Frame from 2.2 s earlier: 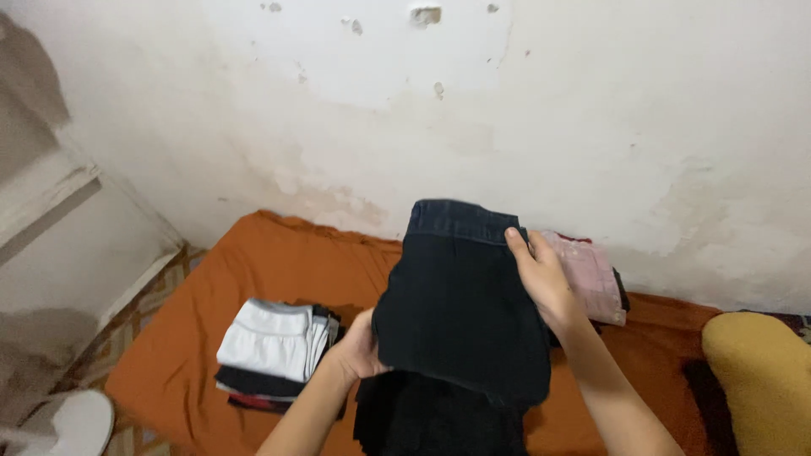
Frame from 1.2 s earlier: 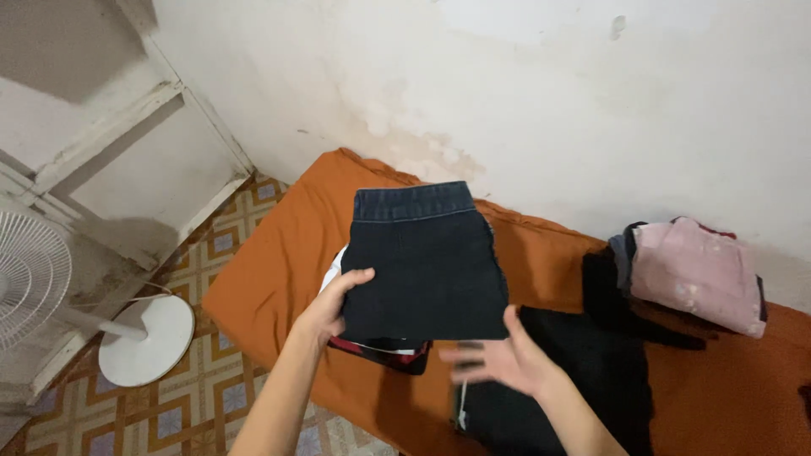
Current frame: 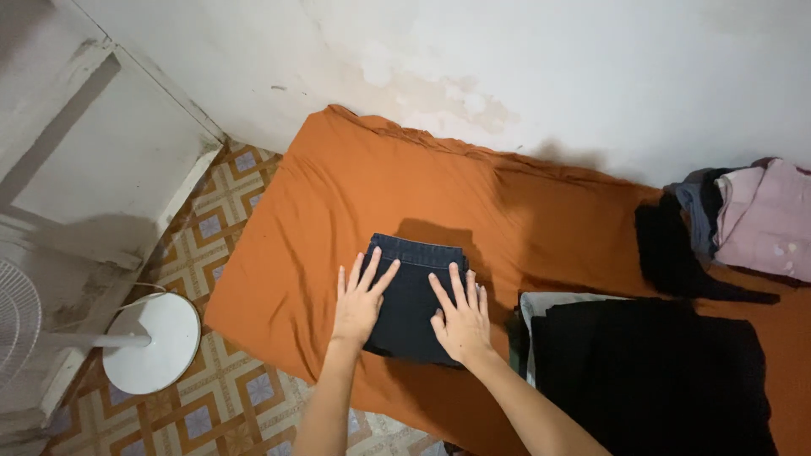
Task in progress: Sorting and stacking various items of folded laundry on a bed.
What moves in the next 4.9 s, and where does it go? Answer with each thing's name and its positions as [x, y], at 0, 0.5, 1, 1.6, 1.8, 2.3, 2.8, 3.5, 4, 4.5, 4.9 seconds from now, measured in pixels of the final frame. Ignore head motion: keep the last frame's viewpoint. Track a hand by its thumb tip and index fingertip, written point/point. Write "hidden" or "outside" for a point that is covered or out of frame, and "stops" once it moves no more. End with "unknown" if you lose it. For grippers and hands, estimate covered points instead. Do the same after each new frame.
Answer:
pink patterned shorts: [769, 222] [769, 222] [769, 222] [769, 222] [769, 222] [769, 222] [793, 219] outside [621, 260] [459, 315] [422, 321]
left hand: [377, 298]/[395, 263] [373, 295]/[397, 262] [440, 306]/[438, 275] [645, 287]/[647, 262] [709, 278]/[705, 257] [713, 273]/[697, 274] [744, 227]/[751, 227] outside [578, 251]/[587, 235] [390, 325]/[400, 307] [368, 350]/[378, 344]
right hand: [438, 316]/[432, 277] [442, 314]/[436, 276] [501, 311]/[496, 271] [729, 287]/[720, 267] [775, 281]/[764, 263] [776, 271]/[767, 266] outside outside [696, 265]/[660, 254] [520, 286]/[508, 256] [483, 321]/[482, 289]

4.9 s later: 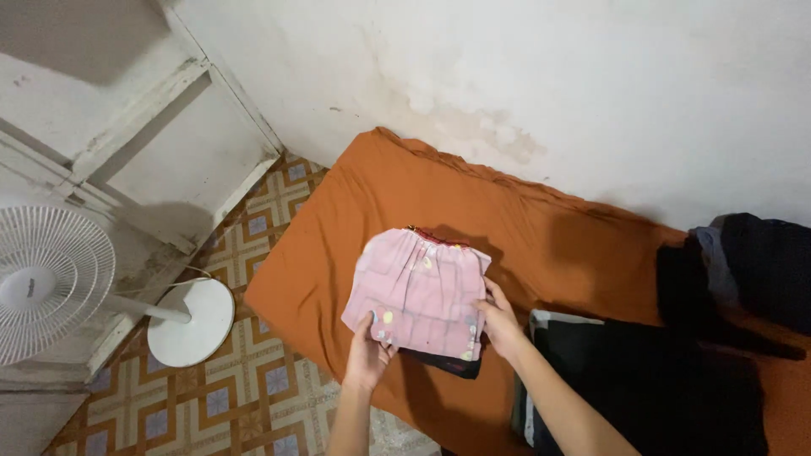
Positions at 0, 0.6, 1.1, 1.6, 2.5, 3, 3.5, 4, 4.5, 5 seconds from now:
pink patterned shorts: [419, 294] [410, 284] [406, 278] [413, 276] [432, 283] stops
black folded trousers: [769, 269] [769, 269] [769, 269] [769, 269] [769, 269] [782, 277] [773, 279] [797, 261] outside [802, 316]
left hand: [369, 314]/[379, 312] [375, 304]/[358, 294] [423, 305]/[415, 272] [446, 311]/[439, 272] [733, 301]/[719, 304] [745, 314]/[716, 299] [703, 307]/[690, 308] [697, 277]/[697, 297] [744, 247]/[742, 259] [778, 307]/[757, 292]
right hand: [474, 303]/[478, 277] [473, 299]/[475, 284] [455, 310]/[476, 287] [533, 291]/[538, 274] [804, 334]/[783, 335] [800, 318]/[775, 330] outside/[790, 318] outside outside outside/[748, 385]

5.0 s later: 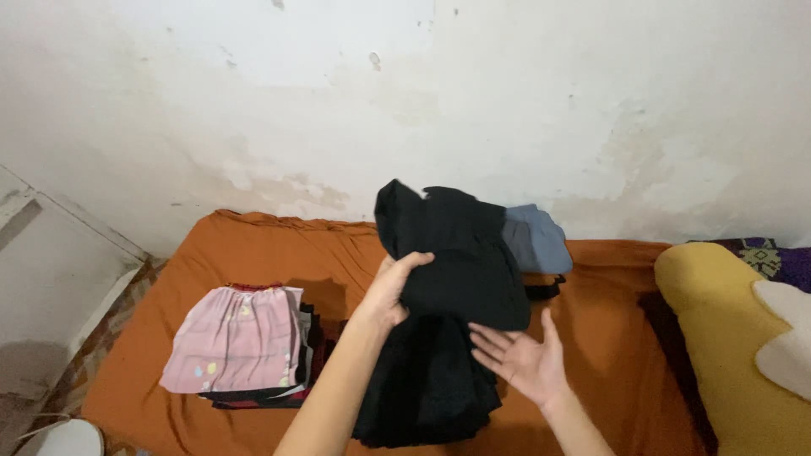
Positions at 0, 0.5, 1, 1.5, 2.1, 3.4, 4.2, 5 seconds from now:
black folded trousers: [456, 257] [438, 293] [424, 345] [416, 352] [415, 348] [374, 378] stops
blue-gray folded trousers: [535, 239] [535, 239] [535, 239] [535, 239] [535, 239] [535, 239] [524, 226] [441, 264]
left hand: [429, 256]/[432, 249] [379, 306]/[386, 292] [376, 346]/[349, 330] [376, 314]/[363, 314] [401, 346]/[392, 307] [481, 298]/[473, 275] [485, 288]/[482, 287] [405, 285]/[433, 271]
right hand: [548, 305]/[486, 322] [531, 286]/[500, 278] [483, 324]/[481, 320] [435, 321]/[445, 317] [422, 335]/[413, 308] [520, 277]/[518, 270] [527, 250]/[521, 256] [459, 294]/[453, 285]

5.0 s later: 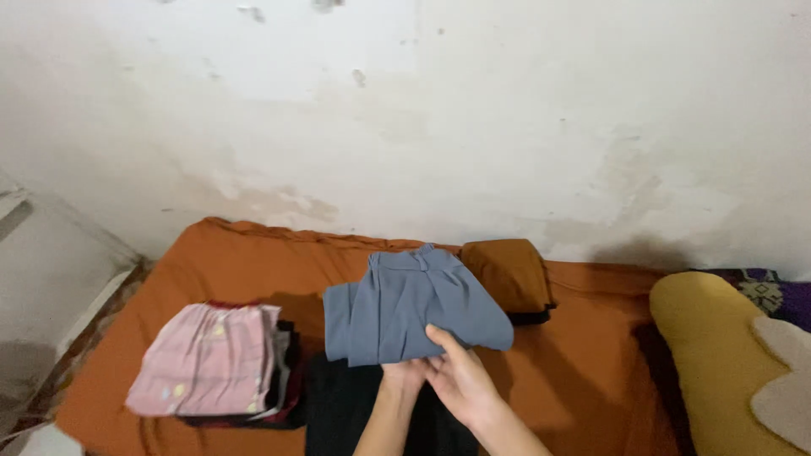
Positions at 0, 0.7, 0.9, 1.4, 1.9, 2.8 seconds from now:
blue-gray folded trousers: [413, 307] [326, 397] [316, 403] [333, 365] [367, 354] [362, 414]
left hand: [385, 316]/[416, 301] [290, 368]/[321, 349] [272, 405]/[303, 385] [285, 389]/[312, 375] [310, 376]/[331, 366] [331, 408]/[286, 367]
right hand: [435, 335]/[431, 323] [308, 369]/[329, 297] [281, 383]/[308, 341] [335, 335]/[368, 285] [433, 354]/[436, 341] [425, 395]/[461, 353]

